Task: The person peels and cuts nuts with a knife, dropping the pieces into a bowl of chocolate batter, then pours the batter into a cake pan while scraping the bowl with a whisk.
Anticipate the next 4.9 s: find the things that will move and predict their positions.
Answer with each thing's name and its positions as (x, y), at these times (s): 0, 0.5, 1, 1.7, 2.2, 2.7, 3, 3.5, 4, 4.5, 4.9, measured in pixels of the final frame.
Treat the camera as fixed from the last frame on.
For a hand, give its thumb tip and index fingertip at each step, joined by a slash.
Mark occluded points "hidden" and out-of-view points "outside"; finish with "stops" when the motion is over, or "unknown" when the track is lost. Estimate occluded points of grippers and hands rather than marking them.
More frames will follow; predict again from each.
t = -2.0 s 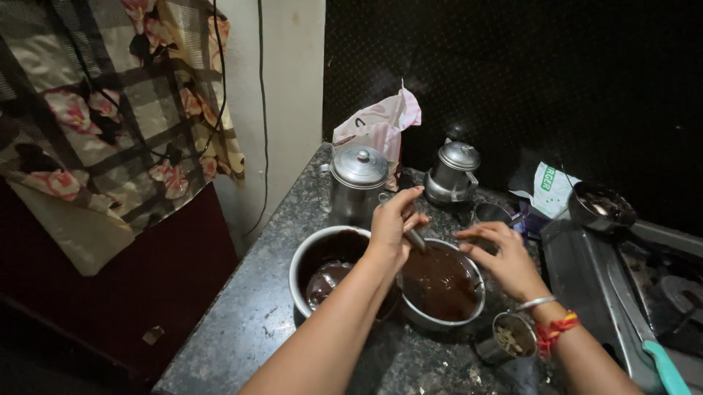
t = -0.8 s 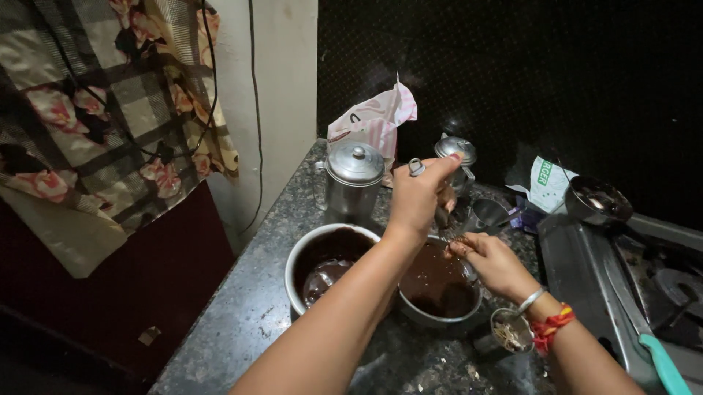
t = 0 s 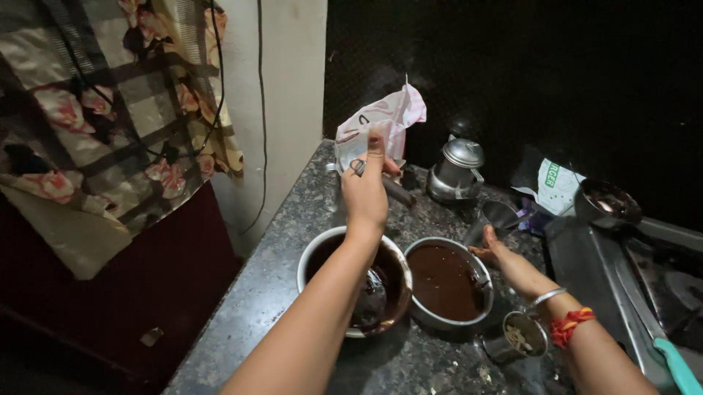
steel wire whisk: (408, 199) (389, 190) (389, 185) (393, 163) (442, 148) (481, 180) (492, 176) (500, 189) (488, 204) (497, 210) (374, 171)
steel mixing bowl with chocolate batter: (355, 282) (355, 282) (355, 282) (355, 282) (355, 282) (355, 282) (355, 282) (355, 282) (355, 282) (355, 282) (386, 296)
left hand: (372, 136)/(393, 175) (347, 157)/(371, 184) (349, 182)/(374, 180) (367, 205)/(380, 196) (477, 212)/(459, 217) (532, 260)/(539, 261) (542, 262)/(536, 264) (546, 249)/(555, 264) (557, 278)/(552, 280) (569, 299)/(540, 300) (404, 225)/(375, 220)
right hand: (491, 230)/(474, 248) (472, 247)/(494, 247) (462, 248)/(487, 243) (441, 244)/(446, 238) (622, 137)/(553, 133) (644, 136)/(573, 123) (644, 136)/(574, 125) (653, 142)/(582, 130) (687, 151)/(617, 134) (640, 138)/(596, 132) (432, 245)/(434, 235)

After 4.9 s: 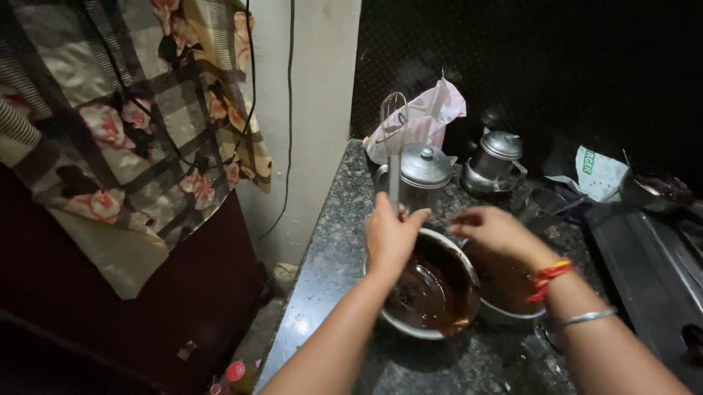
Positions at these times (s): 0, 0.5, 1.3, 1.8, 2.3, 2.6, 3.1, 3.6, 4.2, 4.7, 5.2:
steel wire whisk: (394, 159) (338, 202) (646, 16) outside (636, 21) (590, 47) (547, 65) (529, 81) (534, 85) (577, 63) (581, 59)
steel mixing bowl with chocolate batter: (423, 283) (420, 284) (633, 193) outside (649, 143) (619, 164) (586, 175) (578, 186) (586, 196) (608, 196) (620, 178)
left hand: (428, 213)/(397, 209) (379, 245)/(343, 249) (551, 104)/(565, 82) (628, 53)/(640, 34) (567, 93)/(577, 64) (538, 116)/(543, 94) (516, 133)/(512, 115) (506, 148)/(501, 123) (512, 151)/(507, 131) (533, 136)/(534, 112) (539, 127)/(537, 110)
right hand: (453, 232)/(454, 221) (437, 245)/(432, 241) (602, 151)/(567, 121) (546, 212)/(520, 163) (589, 202)/(547, 215) (557, 228)/(544, 231) (535, 242)/(533, 228) (520, 257)/(524, 254) (546, 213)/(531, 183) (572, 194)/(542, 173) (549, 223)/(510, 189)

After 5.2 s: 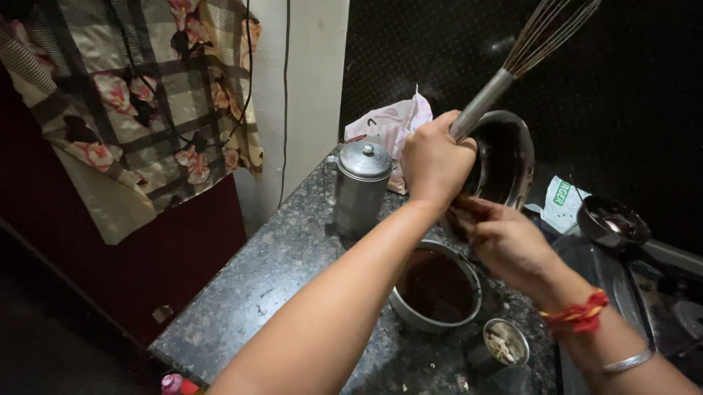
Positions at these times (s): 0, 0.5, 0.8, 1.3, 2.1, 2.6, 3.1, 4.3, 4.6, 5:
steel wire whisk: (502, 78) (443, 88) (441, 91) (439, 99) (424, 105) (389, 79) (386, 83) (387, 96) (396, 96) (401, 99)
steel mixing bowl with chocolate batter: (487, 178) (455, 180) (456, 184) (458, 192) (454, 198) (454, 175) (438, 169) (437, 183) (445, 181) (463, 171)
left hand: (465, 137)/(465, 122) (430, 148)/(426, 132) (427, 152)/(424, 137) (430, 159)/(423, 145) (422, 165)/(417, 149) (412, 144)/(401, 127) (400, 142)/(391, 123) (401, 155)/(393, 142) (408, 155)/(400, 139) (427, 145)/(400, 129)
right hand: (473, 234)/(448, 199) (503, 247)/(484, 251) (487, 252)/(481, 258) (483, 272)/(480, 271) (507, 256)/(494, 252) (505, 251)/(502, 183) (494, 252)/(466, 233) (507, 285)/(483, 274) (477, 248)/(482, 195) (477, 258)/(477, 217)

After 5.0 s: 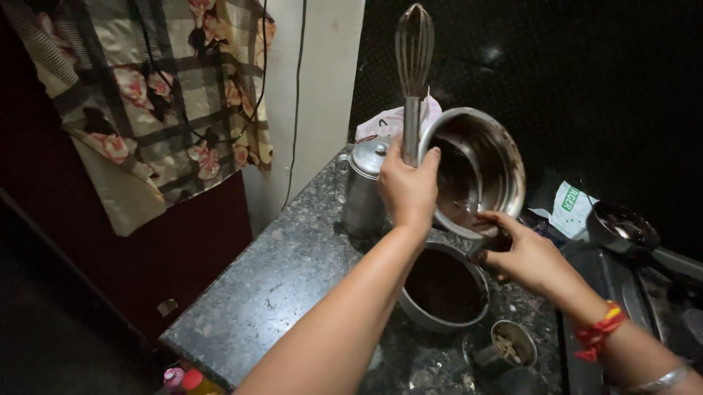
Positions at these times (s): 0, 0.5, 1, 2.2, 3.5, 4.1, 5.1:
steel wire whisk: (412, 102) (478, 106) (596, 24) (449, 75) (409, 116) (394, 108) (507, 116)
steel mixing bowl with chocolate batter: (470, 173) (485, 197) (547, 139) (477, 156) (461, 194) (459, 182) (505, 193)
left hand: (436, 147)/(409, 132) (468, 165)/(456, 145) (520, 106)/(531, 70) (444, 134)/(438, 128) (419, 166)/(413, 165) (418, 137)/(409, 155) (501, 143)/(483, 150)
right hand: (481, 259)/(482, 220) (550, 224)/(540, 207) (563, 196)/(555, 179) (486, 259)/(477, 254) (472, 280)/(481, 273) (511, 239)/(512, 235) (498, 201)/(473, 192)

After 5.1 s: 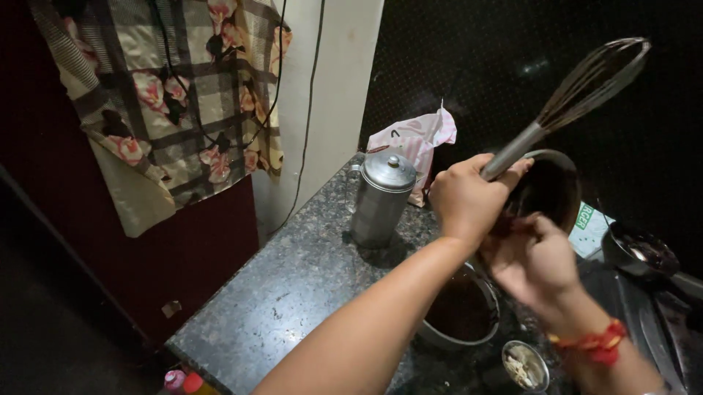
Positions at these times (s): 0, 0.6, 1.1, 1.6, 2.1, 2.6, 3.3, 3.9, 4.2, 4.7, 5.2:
steel wire whisk: (535, 132) (423, 98) (431, 113) (428, 128) (414, 134) (478, 140) (535, 144) (605, 179) (622, 203) (592, 193) (480, 150)
steel mixing bowl with chocolate batter: (529, 211) (468, 177) (471, 191) (471, 204) (470, 210) (509, 229) (538, 237) (547, 250) (550, 267) (547, 267) (483, 232)
left hand: (528, 159)/(507, 164) (441, 127)/(425, 147) (445, 142)/(430, 158) (445, 153)/(429, 177) (433, 158)/(423, 176) (489, 172)/(471, 184) (540, 181)/(520, 184) (578, 208)/(552, 201) (577, 228)/(564, 215) (565, 220)/(545, 212) (482, 176)/(460, 187)
right hand: (518, 217)/(493, 206) (525, 266)/(500, 256) (503, 288)/(495, 287) (498, 303)/(495, 295) (521, 297)/(514, 285) (516, 216)/(526, 213) (529, 225)/(533, 232) (528, 252)/(521, 244) (536, 236)/(531, 242) (539, 216)/(525, 217) (533, 241)/(512, 252)

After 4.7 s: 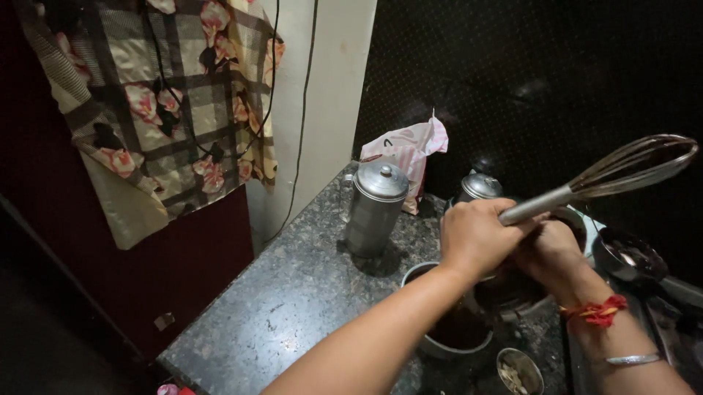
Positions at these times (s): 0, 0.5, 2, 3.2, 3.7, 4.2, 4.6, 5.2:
steel wire whisk: (566, 194) (463, 156) (424, 142) (416, 148) (418, 150) (420, 151) (440, 145) (478, 136)
steel mixing bowl with chocolate batter: (527, 263) (468, 232) (445, 220) (440, 225) (443, 227) (444, 228) (462, 228) (497, 217)
left hand: (542, 219)/(525, 212) (466, 180)/(447, 190) (429, 168)/(414, 183) (423, 172)/(408, 191) (424, 173)/(411, 188) (426, 175)/(413, 189) (446, 172)/(431, 183) (479, 161)/(461, 173)
right hand: (523, 217)/(510, 219) (517, 241)/(498, 252) (489, 298)/(469, 290) (478, 286)/(471, 277) (480, 291)/(477, 284) (486, 316)/(478, 306) (492, 283)/(474, 239) (505, 241)/(478, 222)

